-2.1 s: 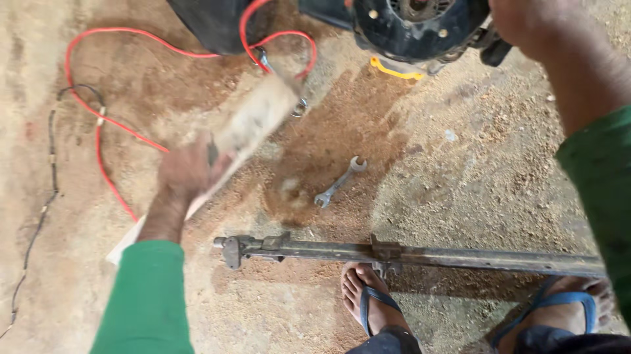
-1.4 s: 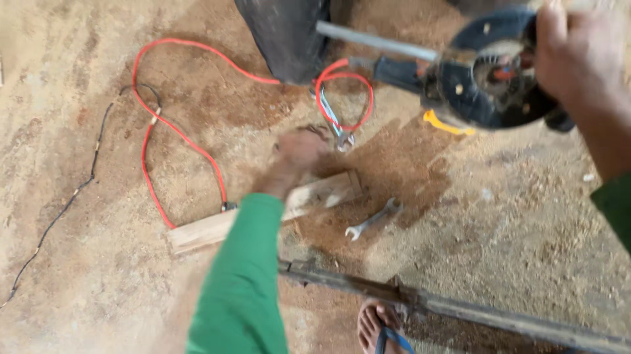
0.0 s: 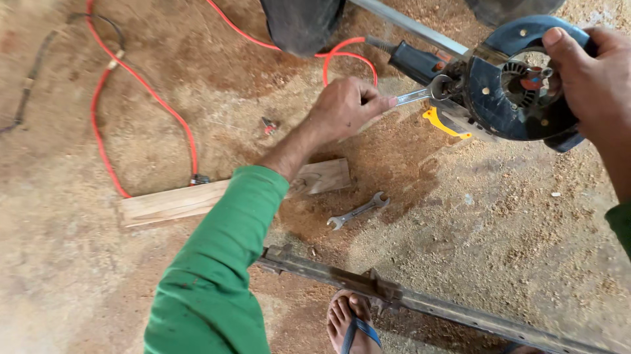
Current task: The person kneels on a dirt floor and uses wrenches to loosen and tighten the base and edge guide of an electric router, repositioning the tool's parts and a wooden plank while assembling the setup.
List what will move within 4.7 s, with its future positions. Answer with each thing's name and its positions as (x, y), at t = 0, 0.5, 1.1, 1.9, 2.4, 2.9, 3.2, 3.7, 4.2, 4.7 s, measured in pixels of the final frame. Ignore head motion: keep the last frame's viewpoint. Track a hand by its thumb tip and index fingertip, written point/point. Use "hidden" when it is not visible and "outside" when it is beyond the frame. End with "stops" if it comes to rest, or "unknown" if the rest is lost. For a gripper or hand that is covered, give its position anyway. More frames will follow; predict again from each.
large steel open-end wrench: (406, 98) (413, 70) (424, 104) (415, 101) (402, 105) (415, 84) (417, 88) (409, 107) (388, 105) (401, 85)
left hand: (393, 106)/(371, 120) (417, 72)/(376, 57) (416, 114)/(410, 122) (419, 118)/(428, 117) (394, 104)/(394, 108) (412, 84)/(388, 88) (412, 100)/(383, 102) (409, 112)/(399, 123) (388, 115)/(358, 127) (400, 100)/(368, 82)
right hand: (552, 36)/(556, 50) (548, 42)/(561, 45) (540, 47)/(550, 51) (542, 42)/(556, 47) (545, 42)/(555, 46) (551, 42)/(565, 43) (546, 39)/(565, 46) (537, 41)/(549, 50) (537, 51)/(544, 47) (521, 51)/(519, 59)

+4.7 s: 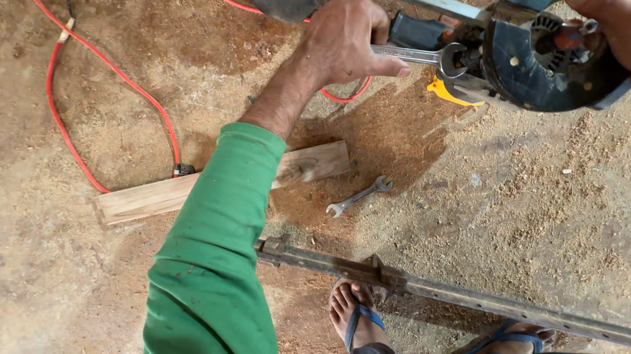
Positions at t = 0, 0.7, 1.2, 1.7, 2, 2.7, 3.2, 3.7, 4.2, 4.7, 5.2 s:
black electric router with guide rod: (532, 54) (527, 52) (516, 50) (531, 60) (531, 60) (515, 49) (531, 54) (511, 49) (523, 48) (525, 54) (518, 54)
large steel open-end wrench: (406, 55) (414, 73) (401, 97) (412, 56) (417, 71) (396, 79) (420, 73) (423, 98) (408, 56) (394, 168) (372, 151)
left hand: (404, 74)/(367, 53) (413, 82)/(384, 76) (392, 103)/(378, 104) (414, 74)/(376, 58) (421, 82)/(388, 79) (407, 86)/(374, 89) (424, 82)/(386, 92) (417, 101)/(409, 97) (414, 63)/(390, 55) (398, 167)/(373, 162) (419, 68)/(430, 74)
right hand: (543, 10)/(539, 20) (559, 6)/outside (546, 11)/(553, 4) (568, 9)/(556, 15) (570, 14)/(569, 15) (545, 9)/(558, 11) (566, 9)/(574, 8) (543, 10)/(557, 16) (562, 5)/(574, 7) (559, 9)/(574, 7) outside

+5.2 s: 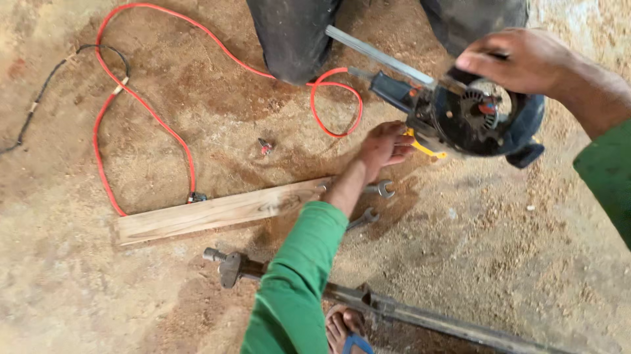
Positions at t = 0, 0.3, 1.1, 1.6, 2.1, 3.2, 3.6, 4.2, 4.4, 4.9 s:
black electric router with guide rod: (473, 113) (481, 134) (431, 157) (448, 158) (460, 155) (488, 155) (493, 157) (490, 159) (490, 162) (477, 153)
left hand: (399, 122)/(409, 127) (410, 111)/(422, 123) (406, 109)/(395, 118) (416, 114)/(401, 110) (388, 138)/(399, 119) (428, 141)/(428, 136) (430, 139)/(438, 124) (433, 109)/(451, 125) (436, 110)/(450, 123) (418, 99)/(428, 112)
right hand: (465, 65)/(473, 58) (485, 75)/(485, 102) (436, 108)/(433, 124) (441, 122)/(443, 126) (462, 113)/(460, 116) (501, 101)/(501, 107) (506, 99)/(504, 105) (502, 101)/(505, 106) (503, 103)/(509, 105) (486, 107)/(484, 110)

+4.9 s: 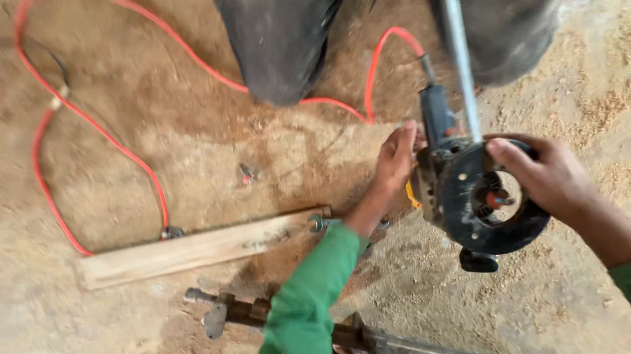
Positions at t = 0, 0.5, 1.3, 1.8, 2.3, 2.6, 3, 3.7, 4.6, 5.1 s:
black electric router with guide rod: (478, 192) (443, 187) (477, 189) (476, 179) (443, 195) (413, 191) (422, 204) (446, 207) (460, 198) (474, 204)
left hand: (418, 121)/(426, 130) (413, 152)/(421, 133) (427, 177)/(433, 159) (427, 186)/(416, 182) (426, 158)/(416, 150) (391, 144)/(374, 147) (407, 157)/(385, 149) (414, 157)/(396, 146) (421, 175)/(425, 150) (435, 171)/(443, 156)
right hand: (495, 147)/(489, 143) (449, 138)/(453, 150) (456, 144)/(475, 134) (459, 138)/(479, 126) (453, 141)/(455, 149) (432, 135)/(422, 154) (428, 161)/(418, 143) (456, 165)/(463, 135) (468, 231)/(472, 162) (476, 231)/(481, 166)

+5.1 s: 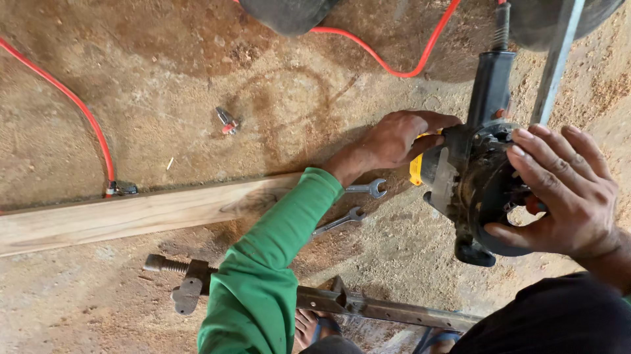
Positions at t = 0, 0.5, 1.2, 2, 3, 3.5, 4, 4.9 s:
black electric router with guide rod: (483, 185) (494, 186) (490, 184) (492, 184) (488, 183) (494, 181) (502, 174) (521, 179)
left hand: (442, 142)/(452, 125) (466, 101)/(463, 133) (459, 106)/(461, 130) (459, 98)/(462, 115) (442, 94)/(458, 124) (449, 93)/(459, 116) (447, 99)/(453, 117) (421, 121)/(389, 113)
right hand: (486, 216)/(512, 150) (502, 209)/(520, 148) (503, 207)/(517, 148) (502, 205)/(517, 145) (501, 198)/(518, 140) (547, 199)/(555, 132) (588, 188)/(563, 166) (581, 175)/(572, 153)

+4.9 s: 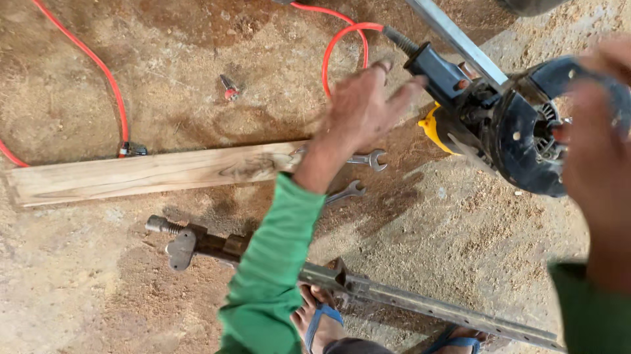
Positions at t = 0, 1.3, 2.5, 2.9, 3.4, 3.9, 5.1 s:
black electric router with guide rod: (523, 126) (516, 116) (499, 120) (498, 121) (497, 120) (499, 124) (475, 112)
light wooden plank: (163, 172) (163, 172) (163, 172) (163, 172) (163, 172) (163, 172) (183, 177)
left hand: (413, 79)/(384, 80) (435, 41)/(399, 38) (446, 121)/(451, 104) (441, 119)/(455, 101) (436, 120)/(446, 100) (434, 121)/(445, 107) (244, 164)/(244, 122)
right hand: (584, 106)/(574, 90) (533, 27)/(528, 29) (574, 119)/(527, 119) (567, 118)/(525, 117) (570, 119)/(527, 115) (572, 121)/(526, 118) (543, 120)/(510, 114)

